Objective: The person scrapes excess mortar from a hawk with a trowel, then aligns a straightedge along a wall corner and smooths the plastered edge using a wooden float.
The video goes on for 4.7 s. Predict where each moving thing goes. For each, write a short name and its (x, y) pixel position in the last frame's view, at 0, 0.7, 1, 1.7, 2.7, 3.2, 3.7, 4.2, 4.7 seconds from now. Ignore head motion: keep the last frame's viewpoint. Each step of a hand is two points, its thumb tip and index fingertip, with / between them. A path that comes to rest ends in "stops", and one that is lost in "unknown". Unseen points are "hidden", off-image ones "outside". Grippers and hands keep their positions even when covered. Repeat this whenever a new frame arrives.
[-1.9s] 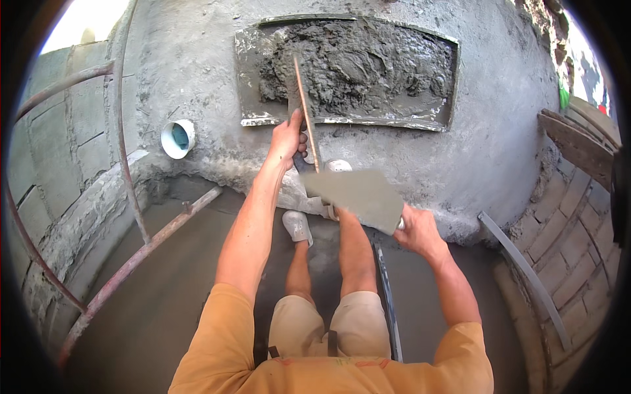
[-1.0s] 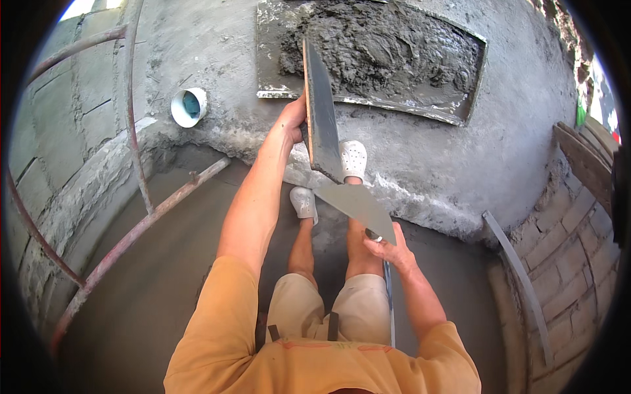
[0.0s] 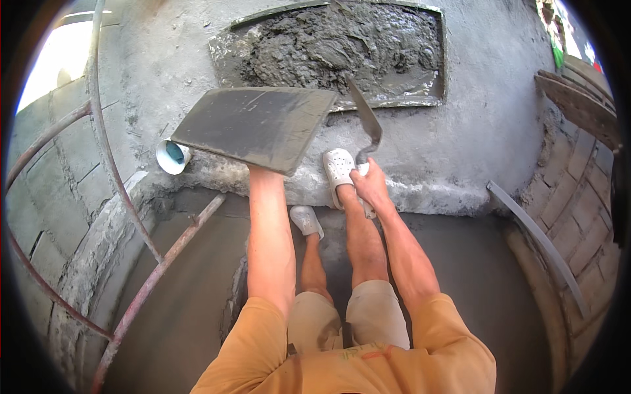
pointed steel trowel with white handle: (369, 128) (357, 121) (375, 188) (378, 70) (391, 116) (379, 122) (358, 127) (368, 120) (362, 79)
rectangular wooden float with handle: (256, 126) (229, 116) (263, 114) (311, 145) (294, 141) (273, 138) (264, 147) (265, 167) (265, 172)
left hand: (235, 120)/(251, 103) (219, 120)/(233, 107) (231, 99)/(246, 91) (304, 137)/(312, 140) (286, 150)/(278, 138) (282, 154)/(273, 149) (279, 157)/(274, 146) (282, 173)/(273, 160) (242, 159)/(262, 165)
right hand: (355, 168)/(362, 160) (358, 175)/(363, 162) (394, 196)/(394, 179) (381, 114)/(385, 108) (399, 166)/(400, 161) (386, 167)/(392, 162) (373, 165)/(388, 155) (374, 154)/(389, 149) (361, 85)/(364, 98)

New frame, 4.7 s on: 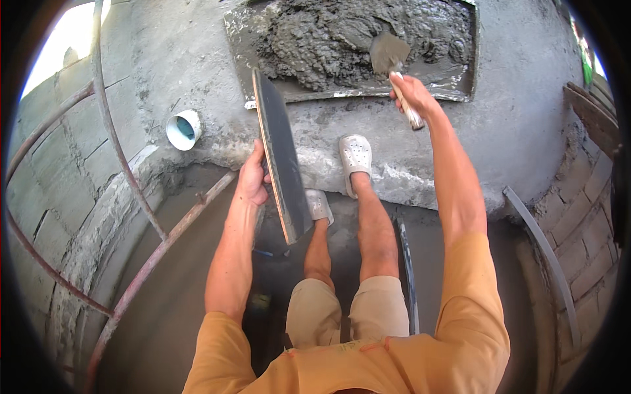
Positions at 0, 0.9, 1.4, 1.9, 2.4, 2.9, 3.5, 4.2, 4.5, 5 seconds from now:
pointed steel trowel with white handle: (393, 67) (399, 90) stops
rectangular wooden float with handle: (281, 156) (357, 266) (375, 298) (355, 356) (374, 384) (367, 390) (416, 379) outside outside outside
left hand: (257, 140)/(278, 148) (327, 263)/(343, 254) (361, 298)/(364, 294) (347, 357)/(348, 352) (359, 384)/(364, 382) outside (315, 329)/(312, 320) (313, 317)/(308, 305) (320, 303)/(315, 290) (351, 307)/(348, 294)
right hand: (392, 74)/(393, 87) (349, 381)/(352, 380) (345, 372)/(350, 369) (364, 376)/(371, 373) (345, 390)/(361, 393) (350, 385)/(360, 381) (415, 378)/(421, 383) outside outside outside

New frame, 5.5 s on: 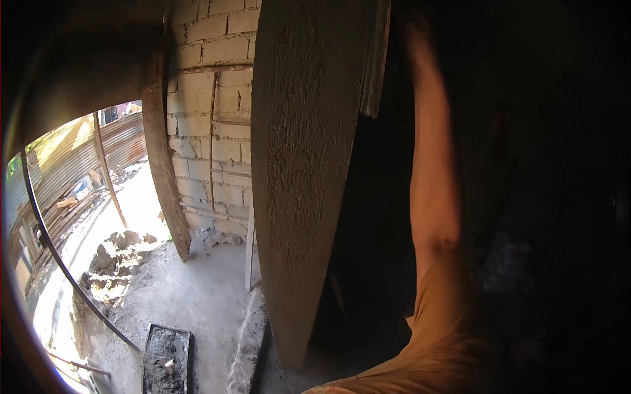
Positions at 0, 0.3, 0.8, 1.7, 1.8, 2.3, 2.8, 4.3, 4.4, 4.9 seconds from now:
rectangular wooden float with handle: (378, 49) (343, 149) (344, 174) (343, 278) (341, 290) (332, 323) (325, 332) (317, 353) (315, 356) (310, 356)
left hand: (230, 393)/outside outside outside outside outside outside outside (266, 352)/(262, 345) (269, 351)/(268, 345) (273, 352)/(274, 345)
right hand: (386, 15)/(396, 6) (359, 123)/(368, 121) (364, 105)/(362, 110) (336, 291)/(335, 272) (337, 299)/(334, 282) (335, 325)/(335, 313) (325, 330)/(325, 322) (319, 357)/(322, 352) (318, 360)/(319, 356) (310, 359)/(310, 354)

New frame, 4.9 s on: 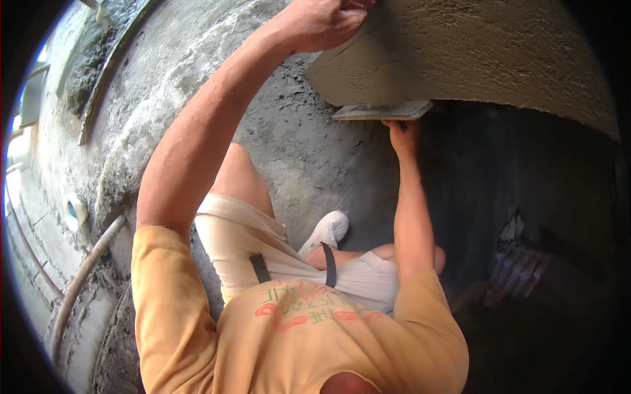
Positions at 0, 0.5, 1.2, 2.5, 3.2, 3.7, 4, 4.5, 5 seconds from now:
rectangular wooden float with handle: (385, 110) (409, 113) (433, 98) (497, 174) (576, 198) hidden hidden hidden hidden
left hand: (357, 14)/(386, 3) (384, 13)/(398, 3) (377, 10)/(397, 2) outside outside unknown
right hand: (380, 116)/(388, 107) (409, 121)/(420, 116) (432, 86)/(442, 80) (515, 191)/(516, 185) (579, 219)/(580, 212) unknown

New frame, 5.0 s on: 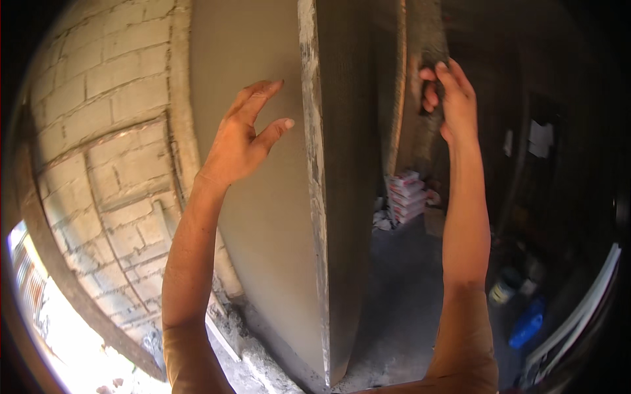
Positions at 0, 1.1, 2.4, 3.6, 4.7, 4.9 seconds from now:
rectangular wooden float with handle: (419, 79) (364, 42) (361, 146) (378, 171) (371, 204) (348, 233)
left hand: (286, 120)/(276, 82) (307, 127)/(306, 73) (307, 142)/(312, 75) (317, 226)/(315, 173) (322, 276)/(318, 233) (320, 275)/(316, 233)
right hand: (440, 64)/(430, 61) (382, 9)/(376, 15) (378, 81)/(378, 96) (380, 113)/(382, 116) (379, 137)/(387, 137) (362, 230)/(369, 223)

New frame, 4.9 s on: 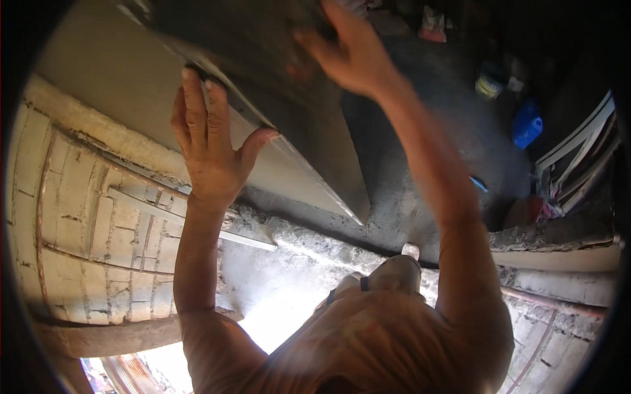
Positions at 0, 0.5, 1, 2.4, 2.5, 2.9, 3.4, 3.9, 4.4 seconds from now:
rectangular wooden float with handle: (281, 49) (349, 139) (316, 62) (307, 109) (321, 136) (345, 220) (373, 202) (364, 199) (336, 193)
left hand: (274, 128)/(217, 75) (293, 134)/(243, 87) (313, 166)/(278, 128) (325, 181)/(303, 159) (322, 184)/(301, 161) (326, 183)/(304, 161) (335, 193)/(325, 184) (333, 192)/(324, 183) (321, 184)/(324, 177)
right hand: (300, 35)/(306, 22) (365, 156)/(372, 150) (310, 12)/(319, 11) (341, 98)/(345, 96) (346, 136)/(346, 118) (358, 223)/(361, 218) (377, 201)/(375, 200) (369, 193)/(368, 194) (344, 185)/(344, 179)

